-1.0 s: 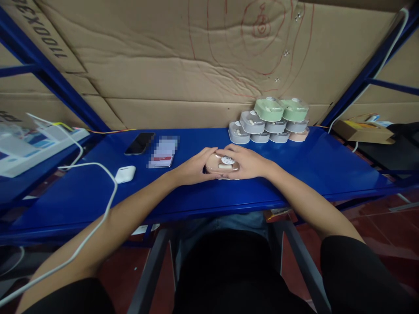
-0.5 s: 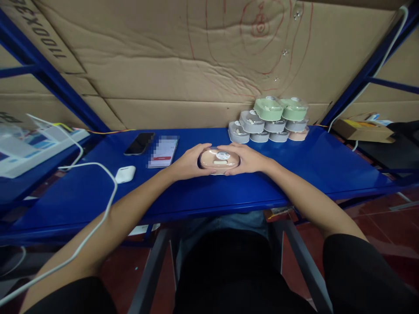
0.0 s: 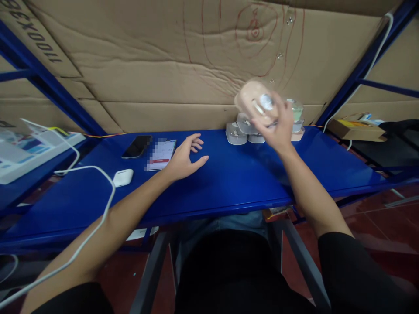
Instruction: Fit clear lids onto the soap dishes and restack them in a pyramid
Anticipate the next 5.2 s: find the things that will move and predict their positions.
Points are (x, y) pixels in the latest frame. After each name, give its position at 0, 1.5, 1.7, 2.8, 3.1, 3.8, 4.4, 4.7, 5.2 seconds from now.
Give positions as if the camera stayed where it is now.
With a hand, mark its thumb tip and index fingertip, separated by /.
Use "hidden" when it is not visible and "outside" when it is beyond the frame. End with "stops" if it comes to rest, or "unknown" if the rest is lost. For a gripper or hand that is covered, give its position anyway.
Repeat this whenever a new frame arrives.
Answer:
peach soap dish body: (257, 103) (283, 97) (283, 97) (257, 98) (249, 98) (235, 98) (236, 98) (236, 98) (231, 95)
clear lid of peach dish: (259, 100) (285, 89) (284, 89) (258, 90) (250, 89) (235, 89) (236, 89) (236, 89) (232, 89)
green soap dish body: (297, 112) (297, 112) (290, 112) (266, 114) (259, 114) (247, 114) stops
clear lid of green dish: (296, 105) (296, 105) (292, 108) (268, 109) (261, 108) (250, 108) (248, 106) stops
gray soap dish body: (297, 126) (297, 126) (291, 126) (270, 128) (263, 128) (252, 128) stops
green soap dish with lid: (264, 111) (264, 111) (264, 111) (240, 111) (233, 111) (219, 112) stops
gray soap dish with lid: (246, 125) (246, 125) (248, 123) (225, 125) (218, 126) (205, 126) stops
gray soap dish with lid: (271, 127) (271, 127) (270, 127) (247, 128) (241, 129) (229, 129) stops
gray soap dish with lid: (236, 134) (236, 134) (235, 135) (212, 136) (206, 137) (194, 136) stops
gray soap dish with lid: (256, 139) (256, 139) (256, 138) (234, 140) (228, 140) (217, 141) stops
gray soap dish with lid: (276, 137) (276, 137) (275, 137) (254, 139) (249, 140) (237, 140) stops
peach soap dish with lid: (297, 136) (297, 136) (294, 135) (274, 137) (269, 137) (258, 138) stops
left hand: (207, 158)/(202, 136) (209, 162)/(209, 148) (209, 163)/(209, 149) (207, 160)/(205, 147) (204, 158)/(201, 146) (203, 157)/(199, 146) (203, 158)/(200, 147) stops
right hand: (250, 122)/(266, 94) (316, 112)/(299, 124) (316, 109)/(299, 123) (288, 110)/(277, 123) (282, 111)/(270, 123) (268, 116)/(260, 125) (269, 116)/(261, 126) (273, 106)/(271, 111) (220, 98)/(232, 83)

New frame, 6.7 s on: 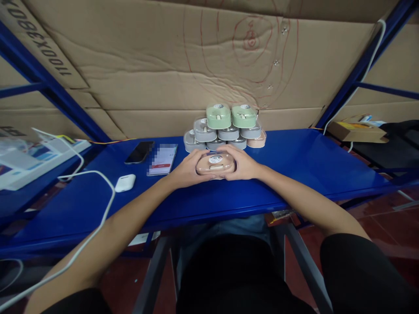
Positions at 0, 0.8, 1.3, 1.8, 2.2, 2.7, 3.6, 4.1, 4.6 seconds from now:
peach soap dish body: (216, 167) (226, 166) (224, 165) (224, 164) (244, 152) (256, 154) (262, 153) (258, 156) (254, 154)
clear lid of peach dish: (216, 162) (210, 158) (203, 148) (203, 148) (202, 149) (204, 153) (202, 156) (204, 158) (204, 158)
left hand: (215, 177)/(211, 153) (210, 167)/(206, 151) (207, 158)/(199, 145) (206, 157)/(198, 144) (206, 157)/(200, 146) (208, 161)/(198, 152) (205, 166)/(193, 153) stops
right hand: (221, 178)/(214, 152) (236, 179)/(222, 148) (231, 178)/(224, 165) (230, 175)/(224, 166) (249, 160)/(249, 154) (260, 166)/(248, 148) (234, 181)/(232, 175) (248, 154)/(251, 151) (257, 165)/(247, 150)

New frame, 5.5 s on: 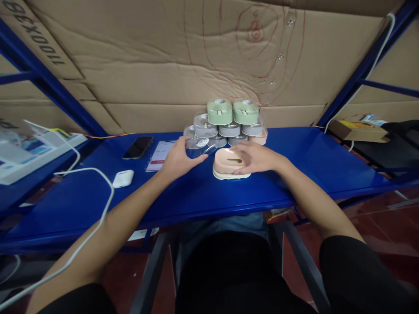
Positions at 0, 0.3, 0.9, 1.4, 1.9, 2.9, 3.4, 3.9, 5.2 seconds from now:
peach soap dish body: (230, 162) (228, 166) (222, 172) (219, 174) (222, 172) (222, 171) (262, 154) (289, 142) (274, 134)
clear lid of peach dish: (200, 146) (204, 145) (208, 148) (208, 148) (224, 159) (223, 167) (265, 149) (290, 138) (276, 129)
cream base of peach dish: (230, 176) (228, 178) (221, 183) (218, 185) (222, 183) hidden hidden hidden hidden
left hand: (205, 156)/(192, 139) (208, 158)/(195, 137) (213, 161)/(201, 137) (213, 161)/(201, 137) (218, 174)/(211, 145) (221, 184)/(217, 153) (221, 183)/(219, 153) (219, 175)/(218, 153) (219, 175)/(219, 153)
right hand: (235, 175)/(228, 151) (231, 179)/(224, 157) (226, 184)/(217, 158) (225, 187)/(216, 165) (239, 178)/(227, 142) (227, 185)/(215, 158) unknown

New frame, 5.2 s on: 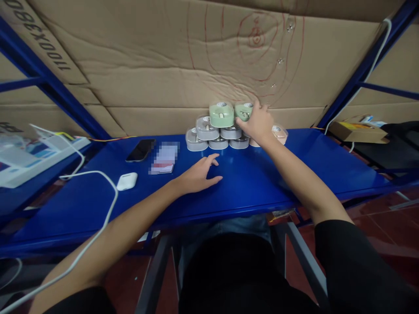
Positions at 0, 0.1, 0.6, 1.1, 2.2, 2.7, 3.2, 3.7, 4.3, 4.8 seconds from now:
green soap dish body: (244, 113) (246, 112) (249, 126) (223, 171) (217, 174) (223, 160) (218, 170) (216, 174) (218, 175) (221, 175)
clear lid of green dish: (245, 107) (247, 107) (252, 119) (223, 164) (205, 148) (201, 140) (198, 139) (199, 138) (208, 146) (221, 166)
left hand: (221, 177)/(221, 155) (221, 177)/(221, 155) (220, 170)/(215, 146) (223, 181)/(218, 150) (210, 157)/(196, 144) (206, 151)/(190, 140) (204, 149)/(187, 137) (204, 150)/(188, 137) (211, 158)/(199, 140) (220, 182)/(220, 157)
right hand: (234, 116)/(249, 103) (237, 116)/(251, 104) (258, 129)/(256, 113) (236, 183)/(220, 158) (223, 188)/(216, 175) (226, 172)/(222, 159) (221, 185)/(218, 168) (220, 189)/(216, 169) (224, 193)/(216, 159) (242, 184)/(227, 149)

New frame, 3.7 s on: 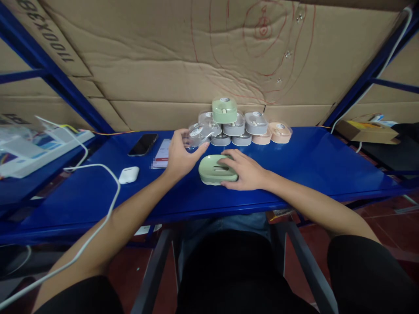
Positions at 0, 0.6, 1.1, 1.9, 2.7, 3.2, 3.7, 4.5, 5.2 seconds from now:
green soap dish body: (217, 170) (219, 172) (222, 172) (222, 171) (225, 170) (266, 165) (313, 141) (296, 132) (299, 133)
clear lid of green dish: (201, 133) (210, 142) (222, 163) (223, 165) (226, 164) (267, 159) (315, 136) (297, 127) (300, 127)
left hand: (206, 146)/(190, 132) (213, 154)/(200, 136) (222, 179)/(222, 153) (221, 184)/(224, 155) (226, 184)/(225, 151) (222, 178)/(223, 153) (222, 176)/(224, 155) stops
right hand: (221, 186)/(217, 166) (225, 190)/(217, 156) (244, 181)/(229, 146) (224, 185)/(216, 158) (227, 186)/(216, 157) (268, 177)/(264, 152) (314, 132)/(314, 132) (306, 124)/(306, 126) (247, 126)/(263, 113)

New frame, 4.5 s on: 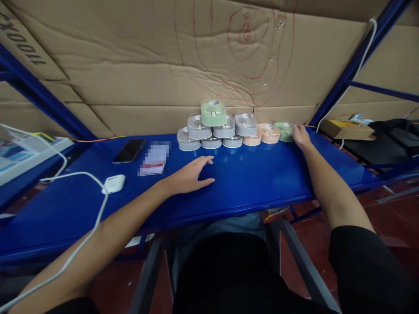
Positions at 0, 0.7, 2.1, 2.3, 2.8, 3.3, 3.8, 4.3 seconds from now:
gray soap dish body: (245, 126) (244, 124) (215, 173) (217, 173) (214, 170) (214, 170) (214, 168) (214, 164)
clear lid of gray dish: (245, 120) (244, 119) (215, 164) (216, 159) (199, 147) (198, 146) (196, 144) (196, 142)
left hand: (214, 179)/(216, 158) (215, 180)/(217, 159) (213, 178)/(211, 151) (210, 168)/(206, 150) (201, 150)/(196, 146) (200, 149)/(194, 146) stops
right hand: (294, 124)/(294, 126) (238, 128)/(252, 114) (231, 182)/(214, 152) (233, 180)/(217, 147) (221, 186)/(214, 169) (221, 184)/(213, 171) (220, 180)/(212, 171) (220, 176)/(214, 166)

